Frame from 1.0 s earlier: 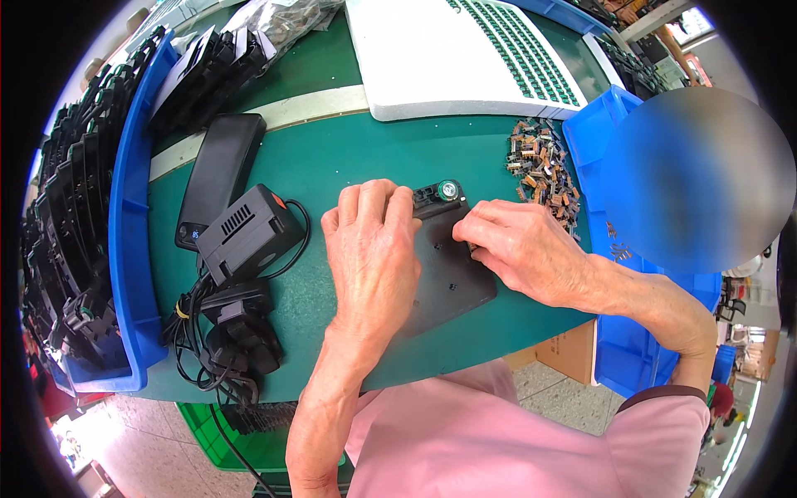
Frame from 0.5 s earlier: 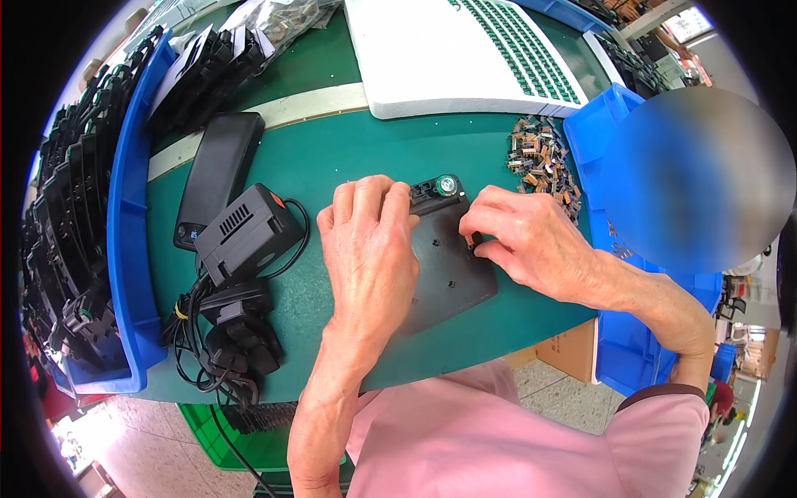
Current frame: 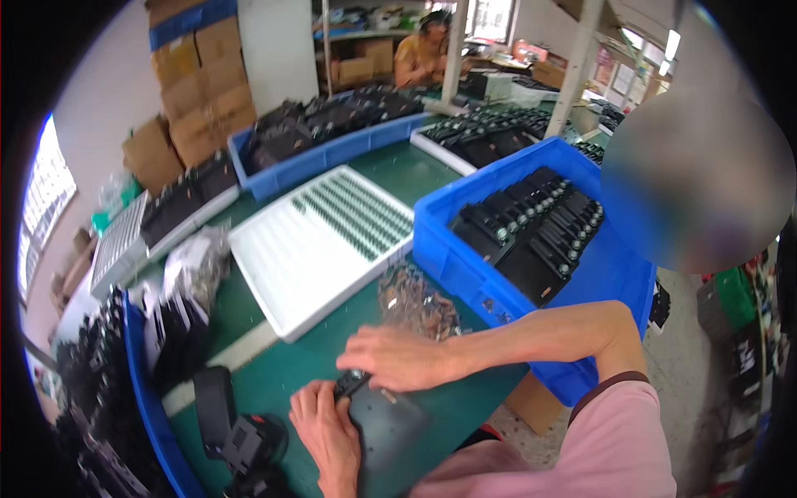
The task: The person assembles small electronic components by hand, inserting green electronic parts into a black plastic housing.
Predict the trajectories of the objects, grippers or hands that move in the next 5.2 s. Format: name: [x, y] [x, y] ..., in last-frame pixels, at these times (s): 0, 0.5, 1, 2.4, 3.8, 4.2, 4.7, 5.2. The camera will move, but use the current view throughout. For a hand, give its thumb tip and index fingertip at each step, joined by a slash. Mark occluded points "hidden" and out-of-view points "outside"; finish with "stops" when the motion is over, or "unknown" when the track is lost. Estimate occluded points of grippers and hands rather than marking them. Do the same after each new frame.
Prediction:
black plastic housing with green part fitted: [384, 423] [383, 417] [454, 307] [523, 286] [546, 271] [546, 271] hidden hidden
left hand: [344, 403]/[333, 386] [351, 400]/[341, 379] [318, 383]/[295, 360] [329, 391]/[312, 368] [365, 392]/[353, 368] [384, 397]/[370, 373] [401, 389]/[385, 368] [399, 394]/[384, 369]
right hand: [374, 385]/[344, 365] [381, 377]/[365, 367] [508, 268]/[491, 242] [562, 291]/[564, 272] [569, 269]/[572, 248] [506, 251]/[487, 227] [195, 349]/[172, 303] [183, 343]/[170, 302]

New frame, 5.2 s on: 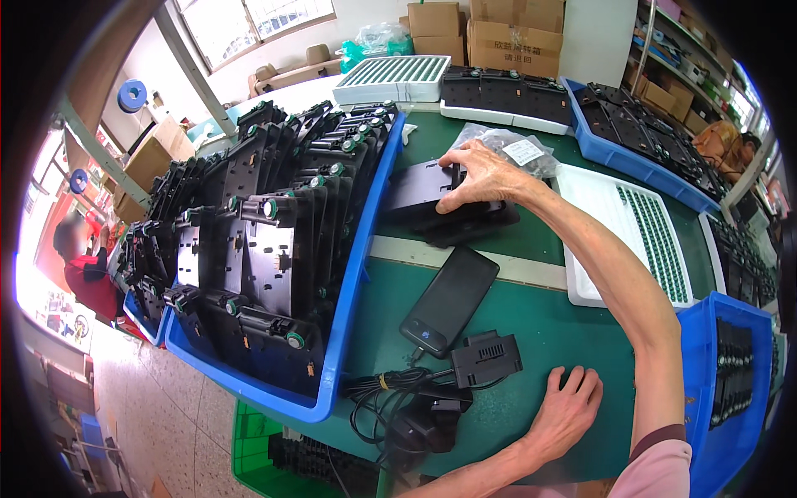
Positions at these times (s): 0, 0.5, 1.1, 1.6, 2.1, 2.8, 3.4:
black plastic housing plate: [417, 187] [497, 175] [594, 379] [578, 401] [574, 405] [577, 407] [569, 403]
small round green electronic part: hidden hidden hidden hidden hidden [627, 187] [593, 360]
left hand: [581, 408]/[592, 381] [584, 409]/[596, 383] [590, 392]/[596, 360] [560, 381]/[581, 347] [560, 387]/[578, 363] [561, 390]/[579, 368] [557, 375]/[573, 356]
right hand: [445, 213]/[445, 166] [503, 155]/[533, 173] [573, 348]/[602, 340] [606, 309]/[608, 305] [619, 202]/[615, 199] [626, 189]/[630, 183] [596, 370]/[594, 356]

